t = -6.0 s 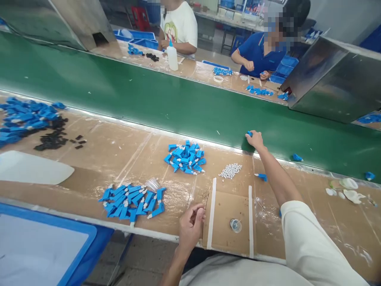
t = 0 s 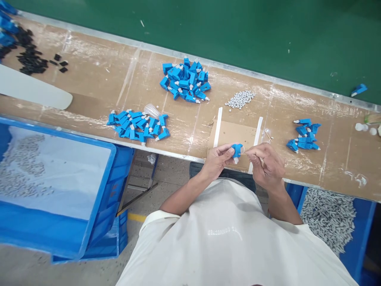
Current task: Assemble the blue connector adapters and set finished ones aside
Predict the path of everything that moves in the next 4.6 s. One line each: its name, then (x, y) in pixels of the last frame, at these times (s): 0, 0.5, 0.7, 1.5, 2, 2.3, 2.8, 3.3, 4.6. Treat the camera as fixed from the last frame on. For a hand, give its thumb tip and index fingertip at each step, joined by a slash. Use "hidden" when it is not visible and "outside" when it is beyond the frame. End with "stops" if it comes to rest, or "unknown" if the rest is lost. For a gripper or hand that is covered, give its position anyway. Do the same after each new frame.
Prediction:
blue connector adapter: (237, 151) (234, 151) (227, 149) (222, 145) (222, 145) (220, 142) (222, 146) (221, 146) (224, 148)
thin wooden applicator stick: (246, 153) (254, 147) (246, 147) hidden hidden hidden hidden hidden hidden
left hand: (236, 149)/(239, 145) (233, 150)/(236, 147) (229, 148)/(231, 145) (219, 145)/(226, 142) (219, 144)/(228, 141) (217, 142)/(226, 137) (217, 145)/(226, 139) (218, 147)/(226, 138) (224, 151)/(223, 140)
right hand: (251, 157)/(243, 155) (263, 148)/(256, 146) (249, 148)/(243, 146) (238, 111)/(234, 113) (233, 110)/(233, 115) (233, 114)/(233, 117) (242, 133)/(240, 131) (241, 144)/(240, 141) (228, 157)/(231, 155)

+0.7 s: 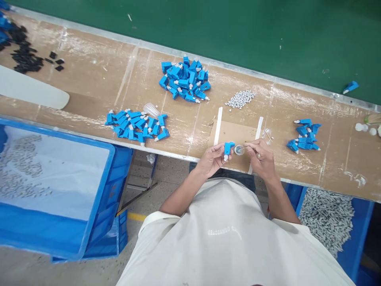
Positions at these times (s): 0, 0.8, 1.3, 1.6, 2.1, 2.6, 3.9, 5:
blue connector adapter: (228, 149) (222, 145) (223, 145) (221, 142) (222, 146) (221, 146) (224, 148) (228, 156)
left hand: (229, 148)/(232, 145) (220, 145)/(226, 142) (220, 144)/(228, 140) (218, 142)/(226, 137) (218, 146)/(227, 139) (219, 148)/(227, 138) (225, 151)/(223, 140) (229, 151)/(228, 155)
right hand: (250, 148)/(243, 146) (239, 110)/(234, 113) (234, 110)/(234, 115) (234, 113)/(234, 116) (243, 134)/(241, 131) (243, 145)/(241, 141) (229, 158)/(232, 156) (232, 159)/(229, 160)

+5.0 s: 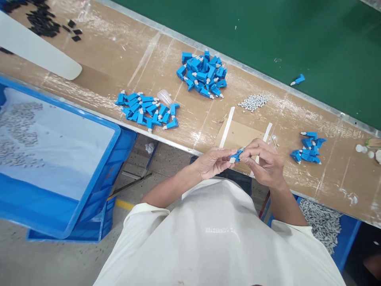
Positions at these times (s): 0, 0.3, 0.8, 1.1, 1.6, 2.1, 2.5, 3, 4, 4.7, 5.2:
blue connector adapter: (236, 156) (236, 155) (236, 156) (239, 157) (231, 132) (196, 61) hidden hidden hidden hidden hidden
blue connector adapter: (298, 79) (298, 79) (298, 79) (298, 79) (298, 79) (281, 66) (301, 85) (275, 139) (256, 157) (268, 167) (263, 166)
thin wooden applicator stick: hidden hidden hidden hidden hidden hidden hidden hidden (257, 152) (261, 160) (257, 161)
left hand: (236, 151)/(235, 155) (235, 152)/(237, 154) (238, 152)/(237, 148) (242, 157)/(240, 151) (235, 130)/(232, 125) (203, 58)/(200, 54) (252, 100)/(253, 95) (256, 133)/(253, 135) (241, 148)/(238, 150) (249, 157)/(245, 162) (247, 157)/(244, 161)
right hand: (242, 158)/(238, 160) (243, 158)/(237, 160) (248, 162)/(246, 161) (243, 163)/(242, 161) (245, 148)/(242, 148) (276, 71)/(272, 69) (282, 95)/(268, 99) (264, 142)/(255, 139) (264, 151)/(257, 150) (271, 158)/(264, 157) (264, 161)/(257, 160)

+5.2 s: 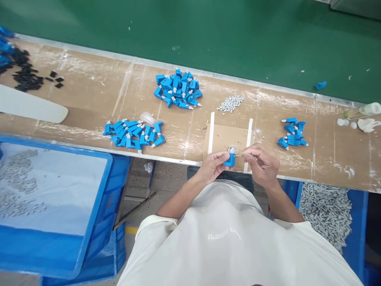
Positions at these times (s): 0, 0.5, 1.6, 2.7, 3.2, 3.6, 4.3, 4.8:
blue connector adapter: (230, 160) (227, 159) (210, 150) (220, 171) (221, 174) (216, 178) (211, 177) (209, 173)
left hand: (231, 154)/(232, 159) (230, 154)/(231, 159) (218, 148)/(218, 150) (223, 156)/(226, 156) (227, 154)/(227, 160) (229, 158)/(226, 162) stops
right hand: (246, 154)/(240, 155) (245, 155)/(238, 156) (226, 114)/(224, 116) (236, 154)/(233, 151) (237, 157)/(235, 156) (237, 160)/(232, 161) (235, 162)/(231, 166) (234, 162)/(228, 166)

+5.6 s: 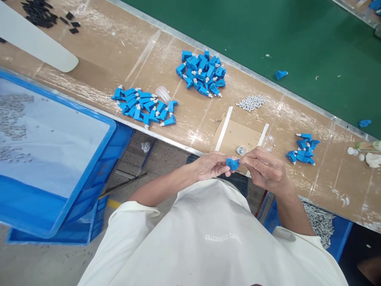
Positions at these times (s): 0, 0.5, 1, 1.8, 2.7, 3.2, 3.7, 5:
blue connector adapter: (232, 164) (237, 166) (238, 159) hidden hidden hidden hidden hidden
blue connector adapter: (281, 75) (281, 75) (281, 75) (265, 66) (295, 131) (267, 146) (263, 157) (228, 154)
left hand: (236, 159)/(234, 164) (247, 160)/(240, 165) (248, 149)/(239, 154) (226, 83)/(224, 65) (276, 139)/(272, 137) (258, 139)/(248, 144) (259, 151)/(248, 154) (229, 150)/(232, 148)
right hand: (245, 165)/(235, 165) (253, 168)/(245, 151) (248, 153)/(238, 140) (263, 63)/(262, 65) (294, 132)/(280, 129) (312, 103)/(314, 102) unknown

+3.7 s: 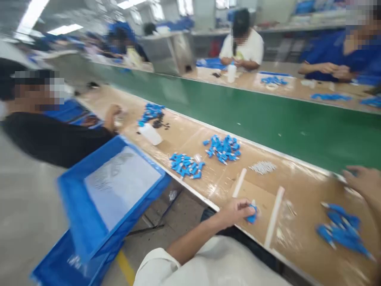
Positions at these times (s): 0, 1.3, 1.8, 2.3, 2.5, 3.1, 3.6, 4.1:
blue connector adapter: (252, 213) (231, 210) (234, 208) (240, 209) (244, 208) (248, 212) (246, 214) (245, 213)
thin wooden applicator stick: hidden hidden hidden hidden (262, 210) (265, 214) (260, 216) (259, 217)
left hand: (258, 211)/(255, 216) (236, 208)/(242, 208) (238, 206)/(243, 203) (243, 207)/(244, 204) (245, 209)/(243, 205) (250, 210)/(247, 213) stops

